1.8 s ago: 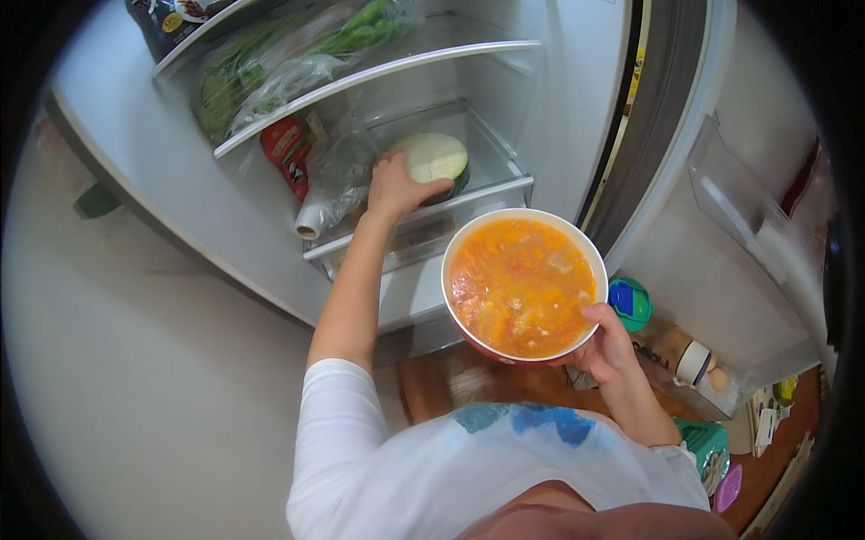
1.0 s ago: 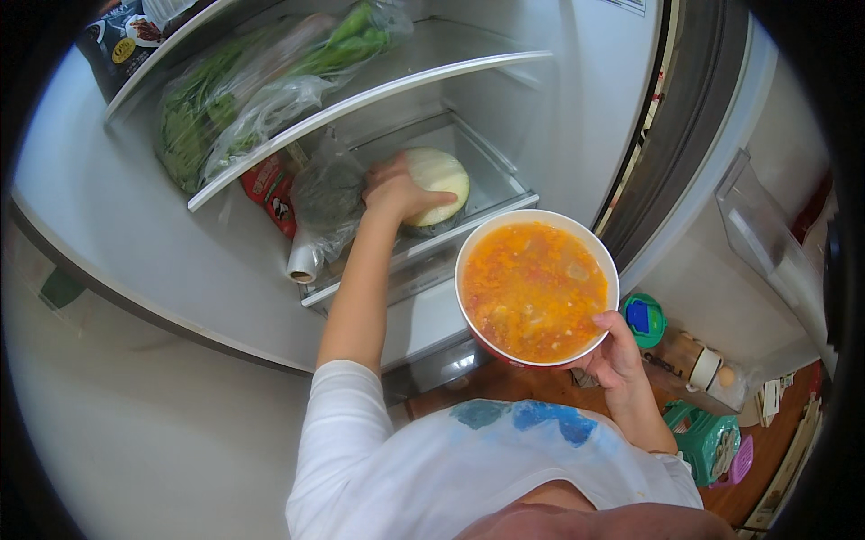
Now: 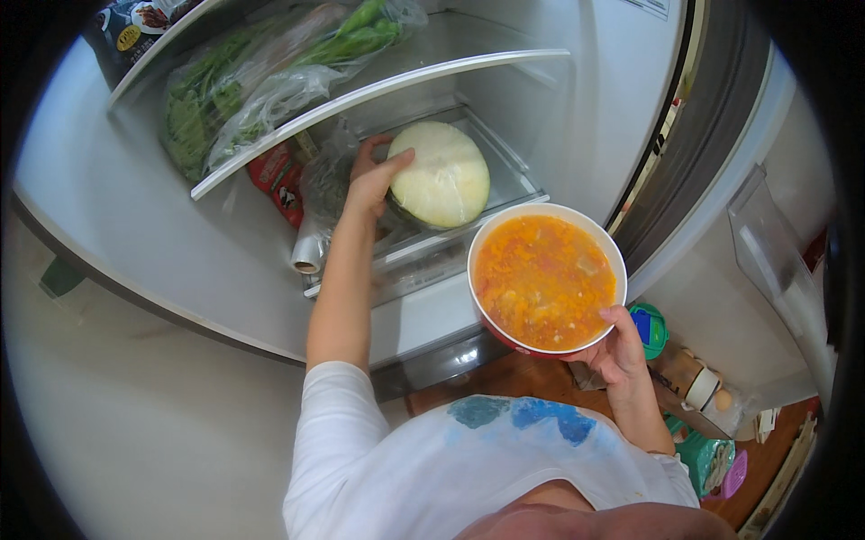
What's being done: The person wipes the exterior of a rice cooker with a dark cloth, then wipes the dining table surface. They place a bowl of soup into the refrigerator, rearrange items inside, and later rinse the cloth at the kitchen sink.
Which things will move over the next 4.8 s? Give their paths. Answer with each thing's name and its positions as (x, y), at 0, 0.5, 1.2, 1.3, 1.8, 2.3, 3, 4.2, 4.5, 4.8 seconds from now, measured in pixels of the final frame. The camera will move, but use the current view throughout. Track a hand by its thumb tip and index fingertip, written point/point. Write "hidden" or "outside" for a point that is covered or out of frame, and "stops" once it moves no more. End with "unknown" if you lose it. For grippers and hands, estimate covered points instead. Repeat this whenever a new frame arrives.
red and white bowl of soup: (546, 281) (538, 255) (455, 165) (449, 157) (433, 141) (428, 133) (405, 124) stops
winter melon slice: (438, 175) (368, 235) (344, 275) (344, 276) (344, 284) (343, 286) (346, 284) (536, 11) (491, 5) (458, 21)
left hand: (414, 153)/(390, 137) (364, 253)/(288, 222) (343, 305)/(277, 281) (344, 306)/(279, 280) (348, 311)/(276, 282) (350, 320)/(275, 285) (345, 318)/(263, 286) (530, 58)/(522, 22) (502, 25)/outside (515, 38)/(521, 11)
right hand: (604, 307)/(578, 292) (605, 277)/(578, 261) (515, 168)/(499, 167) (504, 159)/(492, 158) (476, 137)/(472, 139) (468, 119)/(475, 140) (444, 110)/(451, 117) (547, 347)/(547, 334) (540, 355)/(540, 346) (539, 357)/(538, 347)

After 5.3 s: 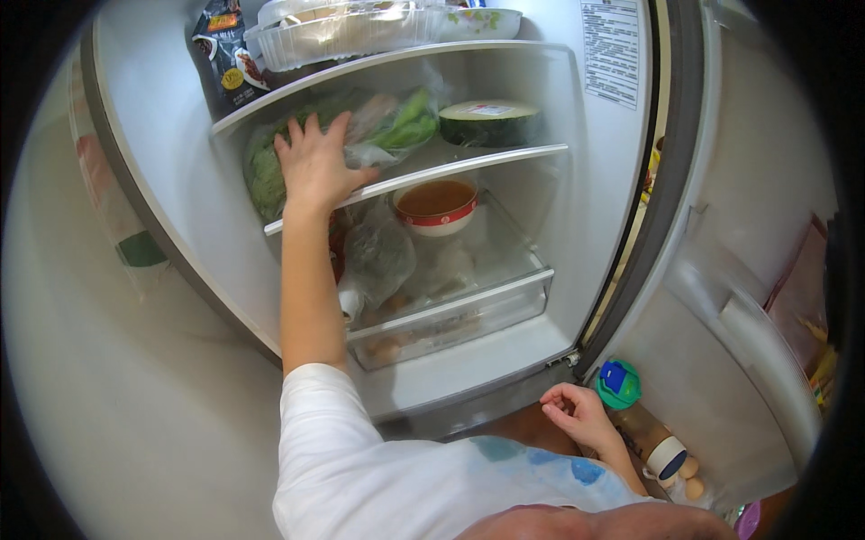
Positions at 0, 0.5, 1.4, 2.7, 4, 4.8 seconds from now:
plastic bag of green vegetables: (345, 142) (346, 124) (365, 139) (370, 145) stops
clear plastic box of mushrooms: (345, 30) (345, 30) (345, 30) (345, 30) outside (485, 332)
left hand: (362, 169)/(346, 115) (349, 107)/(341, 107) (401, 160)/(379, 135) (330, 58)/outside (300, 33)/outside (400, 439)/(393, 453)
right hand: (545, 410)/(545, 403) (549, 413)/(549, 408) (551, 415)/(550, 410) (552, 419)/(549, 413) (554, 413)/(552, 408) (637, 360)/(551, 312)

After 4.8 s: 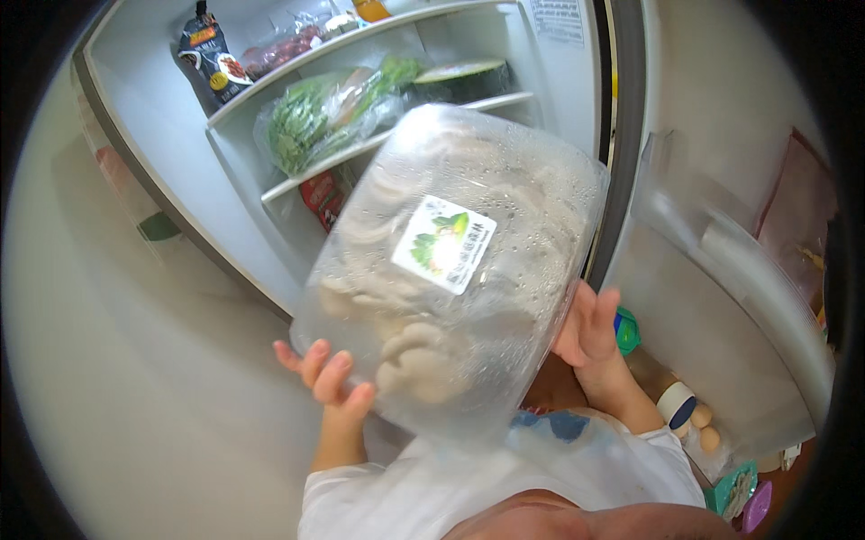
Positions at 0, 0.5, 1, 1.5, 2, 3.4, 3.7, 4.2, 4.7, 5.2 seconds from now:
clear plastic box of mushrooms: (453, 267) (460, 302) (474, 301) (479, 308) (479, 289) (324, 209) (248, 61) outside (316, 3) (316, 11)
left hand: (378, 372)/(365, 381) (420, 363)/(427, 362) (427, 370)/(391, 340) (418, 384)/(417, 360) (415, 403)/(409, 353) (267, 339)/(230, 354) (217, 159)/(147, 141) (279, 22)/outside (301, 25)/outside (330, 19)/outside
right hand: (609, 290)/(524, 249) (535, 282)/(508, 284) (528, 303)/(512, 297) (528, 329)/(521, 302) (538, 334)/(531, 288) (511, 238)/(440, 178) (482, 266)/(462, 226) (511, 313)/(502, 300) (534, 326)/(526, 316) (540, 340)/(531, 334)

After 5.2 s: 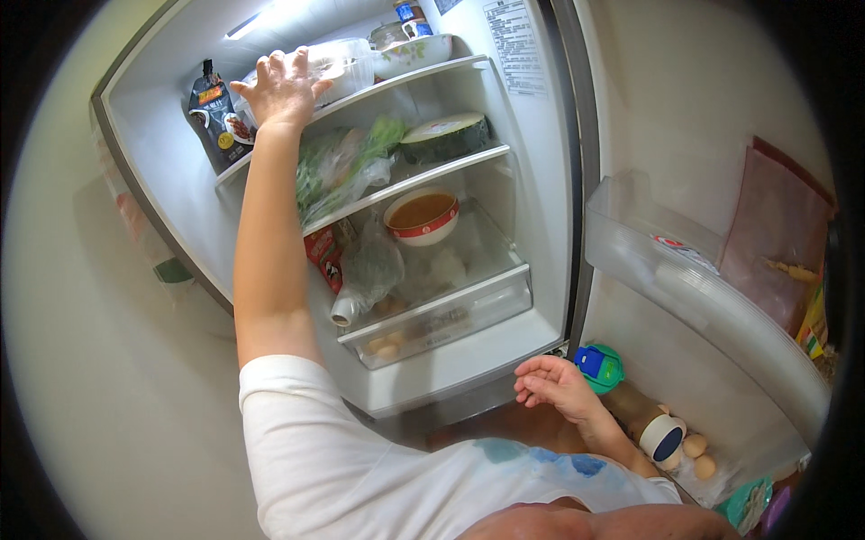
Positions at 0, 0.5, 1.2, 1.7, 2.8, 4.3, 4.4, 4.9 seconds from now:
refrigerator door: (703, 270) (703, 270) (703, 270) (703, 270) (703, 270) (720, 276) (717, 276) (751, 329)
left hand: (324, 83)/(301, 53) (329, 90)/(316, 49) (310, 96)/(313, 53) (328, 97)/(318, 44) (343, 282)/(322, 269) (584, 449)/(584, 448) (594, 452)/(596, 451) (673, 539)/(678, 538)
right hand: (526, 381)/(518, 375) (530, 401)/(521, 397) (529, 398)/(520, 395) (520, 397)/(513, 394) (589, 466)/(593, 448) (800, 420)/(807, 408) (801, 422)/(806, 409) (785, 457)/(782, 434)

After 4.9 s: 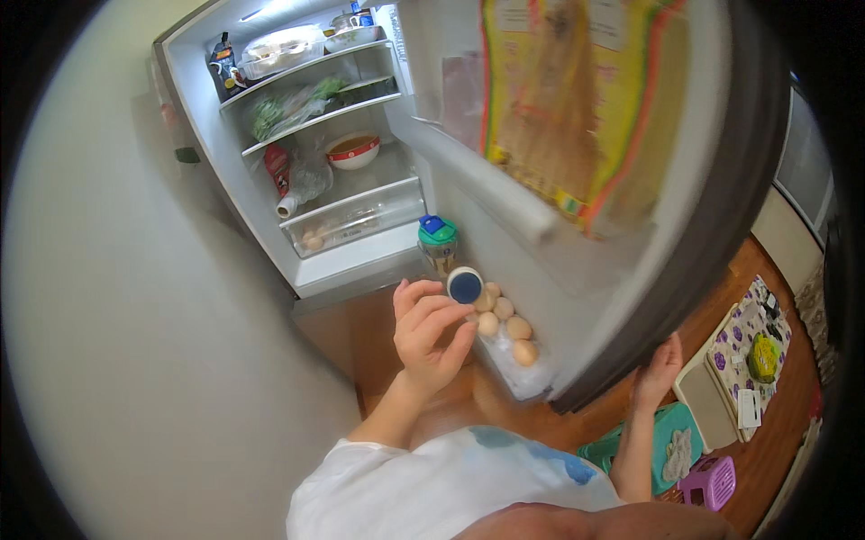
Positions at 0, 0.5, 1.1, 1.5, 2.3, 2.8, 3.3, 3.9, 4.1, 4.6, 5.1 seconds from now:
refrigerator door: (574, 202) (498, 314) (336, 193) (357, 187) (393, 165) (395, 160) (395, 160) hidden hidden hidden hidden
left hand: (471, 323)/(466, 311) (378, 454)/(315, 401) (239, 293)/(187, 303) (300, 248)/(261, 240) (345, 219)/(313, 211) (566, 404)/(587, 387) (630, 485)/(649, 478) (694, 515)/(700, 518) outside unknown
right hand: (666, 347)/(660, 327) (529, 414)/(519, 415) (579, 405)/(570, 408) (566, 394)/(559, 397) (575, 437)/(568, 438) (613, 530)/(608, 526) outside outside outside unknown

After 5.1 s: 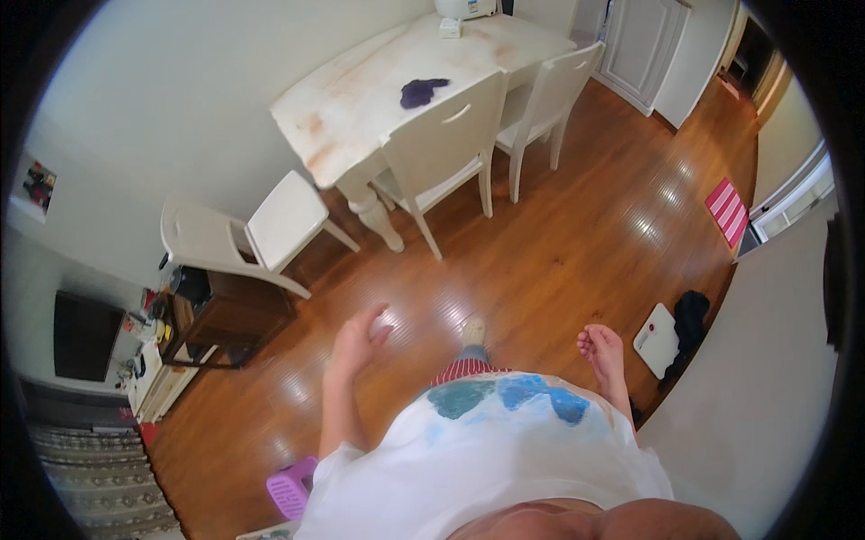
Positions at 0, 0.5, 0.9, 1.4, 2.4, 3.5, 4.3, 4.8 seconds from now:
dark purple cloth: (422, 92) (422, 92) (429, 87) (409, 104) (514, 70) (653, 60) (704, 82) (730, 93)
left hand: (386, 329)/(382, 306) (416, 95)/(413, 83) (431, 98)/(417, 87) (415, 99)/(397, 99) (518, 73)/(510, 64) (650, 63)/(654, 58) (700, 82)/(706, 82) (728, 93)/(731, 95)
right hand: (591, 327)/(585, 329) (614, 253)/(609, 256) (650, 197)/(646, 200) (652, 158)/(648, 161) (687, 127)/(685, 129) (686, 97)/(683, 99) (732, 142)/(730, 143) (744, 134)/(742, 135)

